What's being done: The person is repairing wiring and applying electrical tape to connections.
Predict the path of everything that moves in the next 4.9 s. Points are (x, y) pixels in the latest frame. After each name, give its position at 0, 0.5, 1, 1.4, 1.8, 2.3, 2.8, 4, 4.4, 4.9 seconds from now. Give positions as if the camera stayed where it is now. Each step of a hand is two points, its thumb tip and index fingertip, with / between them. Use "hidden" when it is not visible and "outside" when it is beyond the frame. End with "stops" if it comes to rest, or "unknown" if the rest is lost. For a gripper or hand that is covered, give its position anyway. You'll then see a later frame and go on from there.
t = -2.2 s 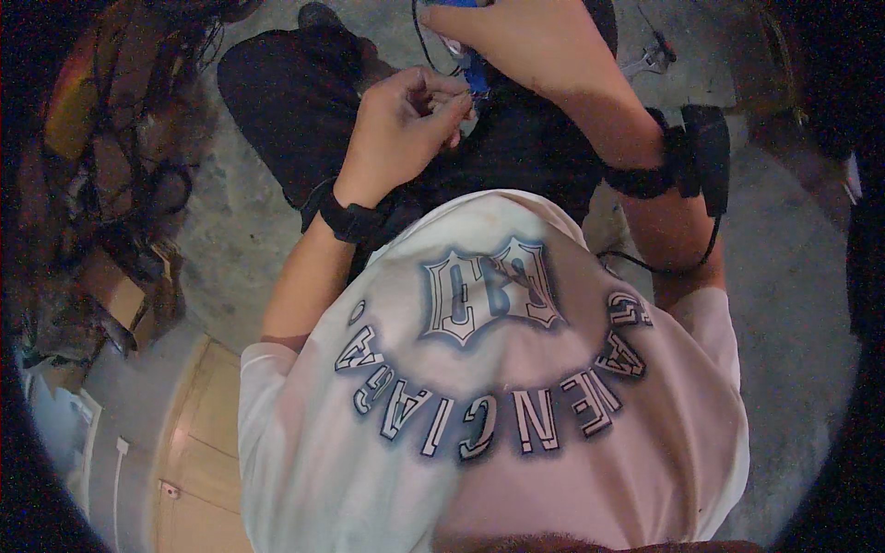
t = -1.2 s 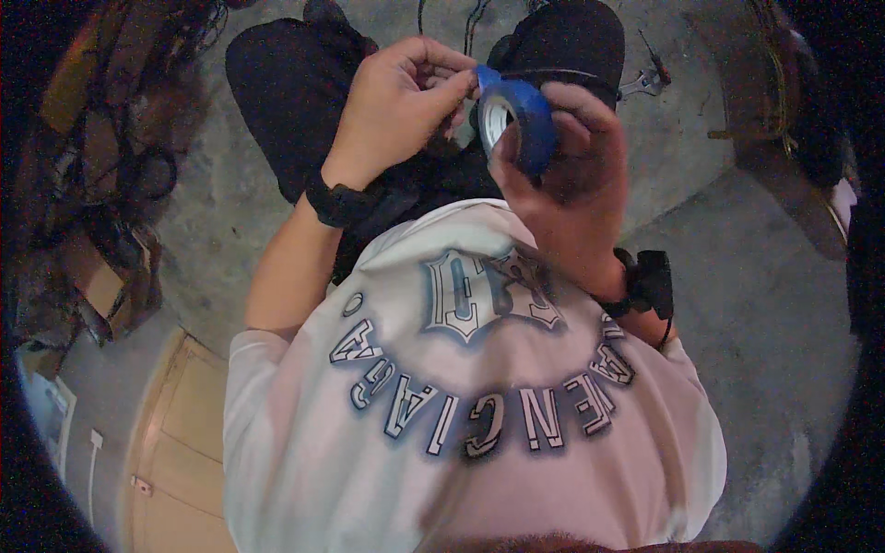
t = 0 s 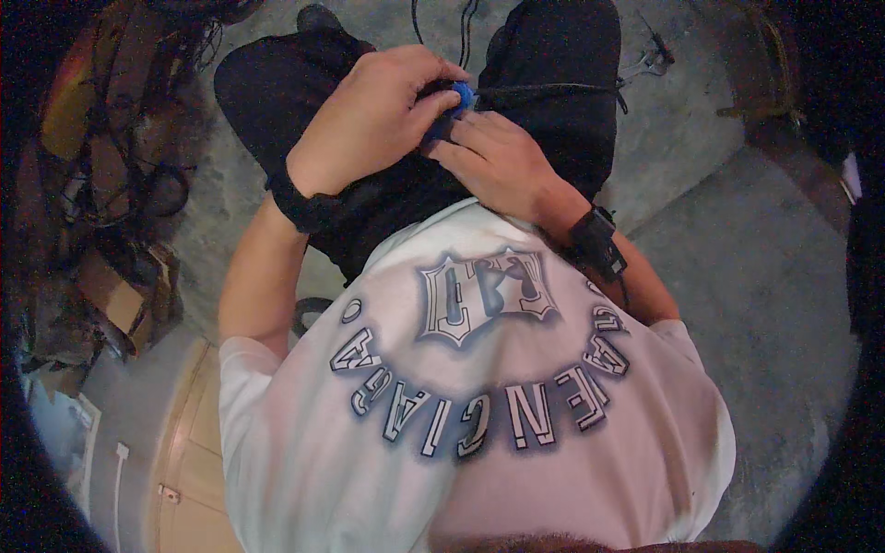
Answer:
blue electrical tape roll: (442, 124) (463, 122) (462, 133) (438, 78) (438, 57) outside outside (425, 142) (445, 147) (499, 145)
black cable with taped splice: (465, 94) (470, 95) (470, 109) (447, 113) (450, 118) (453, 73) (474, 63) (467, 100) (482, 94) (512, 90)
left hand: (453, 97)/(463, 75) (453, 102)/(464, 79) (456, 119)/(464, 97) (432, 129)/(441, 104) (427, 137)/(441, 112) (443, 83)/(451, 62) (467, 60)/(465, 46) (450, 92)/(466, 90) (474, 109)/(484, 85) (510, 111)/(514, 81)
right hand: (457, 171)/(434, 156) (490, 173)/(477, 151) (488, 117)/(448, 102) (445, 87)/(421, 79) (466, 40)/(431, 39) outside outside (444, 226)/(414, 175) (462, 233)/(446, 199) (547, 99)/(547, 53)

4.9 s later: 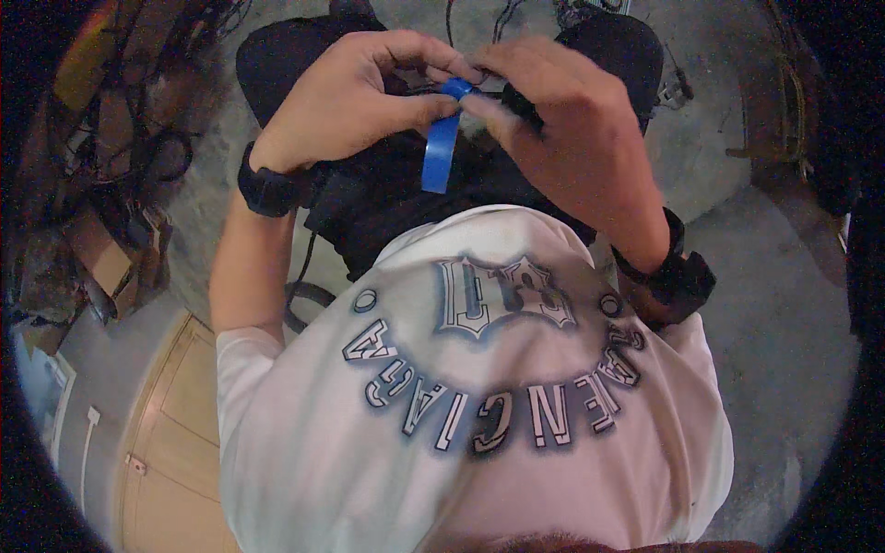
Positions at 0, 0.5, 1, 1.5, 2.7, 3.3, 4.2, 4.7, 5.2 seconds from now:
blue electrical tape roll: (441, 149) (456, 134) (470, 67) (460, 110) (381, 55) (382, 114) (454, 137) (443, 112) (470, 91)
black cable with taped splice: (458, 88) (464, 85) (463, 84) (459, 95) (441, 84) (432, 96) (459, 97) (433, 78) (461, 62)
left hand: (455, 111)/(466, 79) (449, 103)/(460, 56) (444, 98)/(453, 66) (457, 55)/(463, 68) (325, 50)/(357, 11) (400, 126)/(393, 78) (415, 203)/(442, 178) (435, 153)/(429, 131) (485, 117)/(474, 112)
right hand: (497, 98)/(492, 46) (482, 104)/(486, 72) (471, 100)/(484, 87) (469, 111)/(471, 85) (467, 101)/(459, 82) (450, 110)/(437, 88) (481, 119)/(455, 95) (457, 94)/(442, 75) (493, 95)/(475, 66)

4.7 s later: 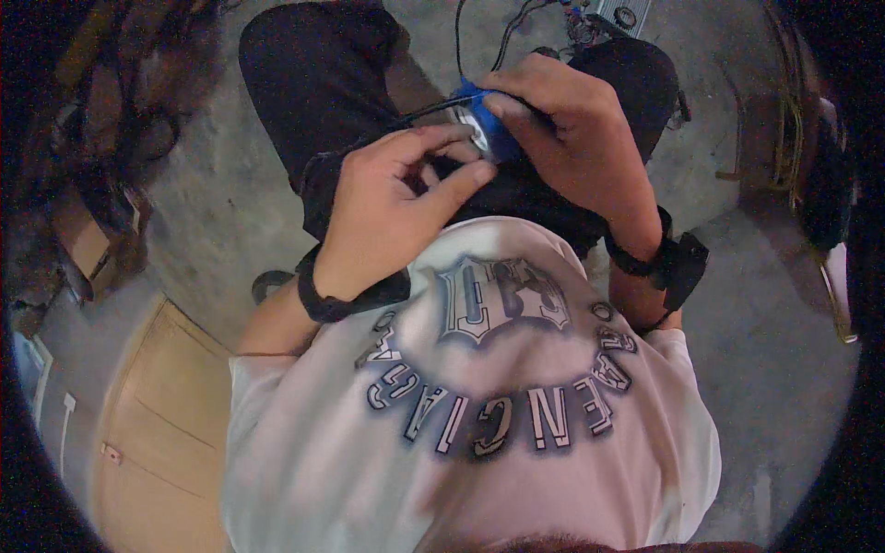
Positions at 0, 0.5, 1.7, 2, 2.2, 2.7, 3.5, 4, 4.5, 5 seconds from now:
blue electrical tape roll: (484, 130) (509, 110) (449, 37) (462, 59) (459, 60) (487, 33) (419, 24) (390, 2) (305, 42) (225, 86)
black cable with taped splice: (478, 95) (505, 82) (487, 84) (486, 82) (481, 81) (490, 58) (440, 60) (411, 47) (345, 100) (290, 132)
scissors with red and yellow handles: hidden hidden hidden hidden hidden hidden (621, 137) (621, 137) (594, 158) (619, 150)
left hand: (474, 169)/(465, 145) (521, 136)/(507, 128) (463, 88)/(462, 50) (449, 119)/(454, 100) (405, 103)/(410, 121) (443, 17)/(412, 64) (402, 36)/(413, 28) (397, 18)/(392, 3) (292, 77)/(312, 31) (199, 132)/(238, 95)
right hand: (500, 114)/(489, 94) (533, 117)/(518, 87) (504, 87)/(493, 79) (504, 85)/(492, 80) (500, 85)/(485, 87) (506, 59)/(488, 59) (479, 83)/(465, 78) (703, 112)/(704, 101) (578, 160)/(588, 160) (557, 178)/(567, 173)

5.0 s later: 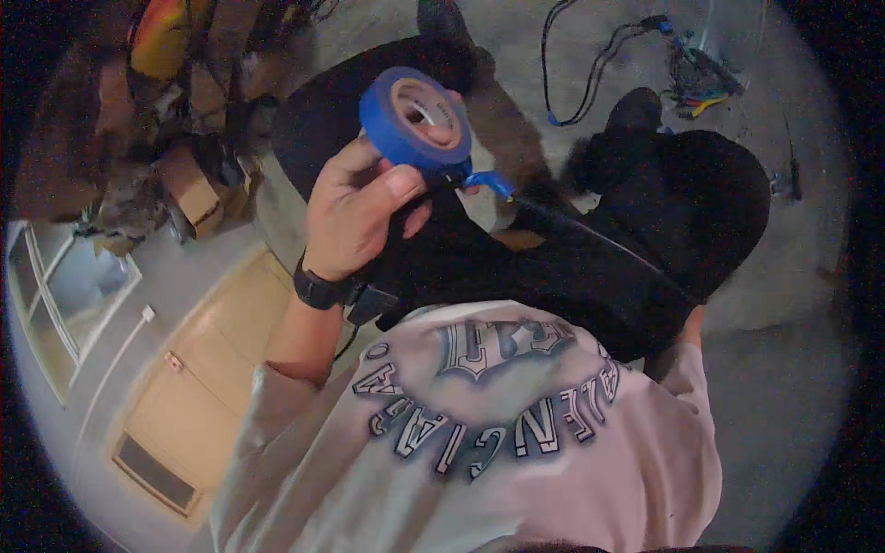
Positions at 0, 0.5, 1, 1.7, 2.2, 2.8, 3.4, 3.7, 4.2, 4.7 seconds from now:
blue electrical tape roll: (416, 120) (586, 182) (618, 123) (670, 124) (661, 114) (665, 108) (651, 106) (630, 92) (632, 98) (643, 173)
black cable with taped splice: (489, 182) (647, 268) (668, 198) (708, 196) (703, 185) (705, 186) (690, 183) (682, 175) (682, 185) (681, 249)
scissors with red and yellow handles: (727, 193) (756, 192) (791, 191) (795, 216) (795, 193) (777, 164) (767, 162) (764, 155) (707, 84) (670, 86)
left hand: (400, 170)/(423, 127) (584, 260)/(601, 190) (617, 177)/(630, 144) (680, 175)/(683, 138) (674, 161)/(677, 129) (677, 166)/(680, 130) (653, 156)/(663, 122) (638, 139)/(644, 120) (634, 131)/(639, 113) (645, 207)/(652, 180)
right hand: (670, 213)/(679, 209) (681, 236)/(687, 228) (753, 220)/(760, 206) (800, 230)/(788, 182) (803, 213)/(781, 161) (799, 193)/(764, 138) (787, 189)/(752, 141) (787, 180)/(757, 139) (721, 94)/(717, 75) (675, 86)/(673, 76)

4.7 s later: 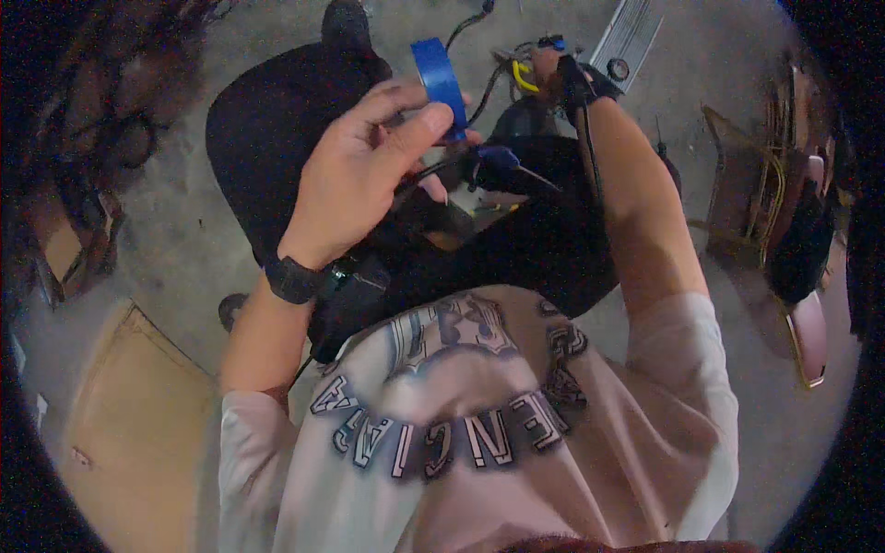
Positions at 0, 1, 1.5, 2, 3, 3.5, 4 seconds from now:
blue electrical tape roll: (440, 88) (379, 68) (385, 76) (329, 55) (203, 141) (193, 33) (151, 48)
black cable with taped splice: (498, 155) (446, 117) (443, 116) (398, 84) (258, 188) (241, 47) (231, 21)
scissors with red and yellow handles: (523, 69) (491, 56) stops
left hand: (440, 112)/(458, 101) (371, 82)/(395, 73) (377, 87)/(401, 79) (316, 64)/(345, 51) (179, 168)/(200, 130) (170, 53)/(195, 24) (128, 72)/(152, 37)
right hand: (528, 68)/(527, 60) (458, 65)/(455, 66) (441, 136)/(427, 113) (389, 107)/(380, 81) (533, 184)/(531, 159) (545, 36)/(542, 12) (499, 10)/(490, 6)

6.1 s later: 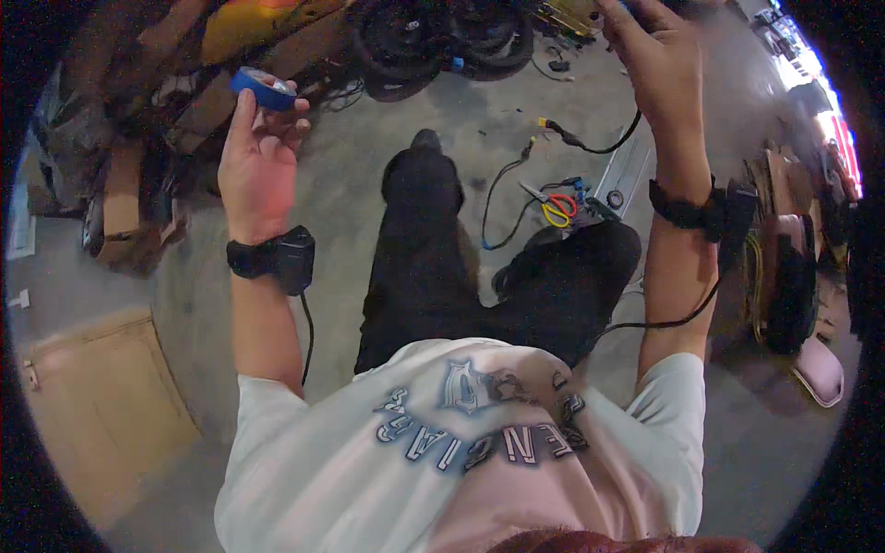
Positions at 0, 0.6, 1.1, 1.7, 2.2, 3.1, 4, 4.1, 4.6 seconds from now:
blue electrical tape roll: (264, 88) (409, 73) (433, 86) (449, 94) (437, 97) (487, 114) (572, 315) (571, 313) (566, 325)
black cable with taped splice: (622, 11) (573, 20) outside (521, 25) (477, 29) (474, 40) stops
left hand: (239, 100)/(266, 83) (397, 74)/(419, 76) (427, 88)/(441, 94) (444, 95)/(459, 105) (432, 97)/(447, 110) (476, 103)/(479, 127) (473, 117)/(481, 129) (470, 120)/(477, 128) (450, 110)/(456, 121)
right hand: outside/(590, 3) (569, 16)/(578, 21) outside (515, 20)/(520, 25) (478, 29)/(487, 18) (481, 142)/(481, 90) (562, 314)/(580, 315) (560, 314)/(579, 314) (555, 322)/(575, 325)

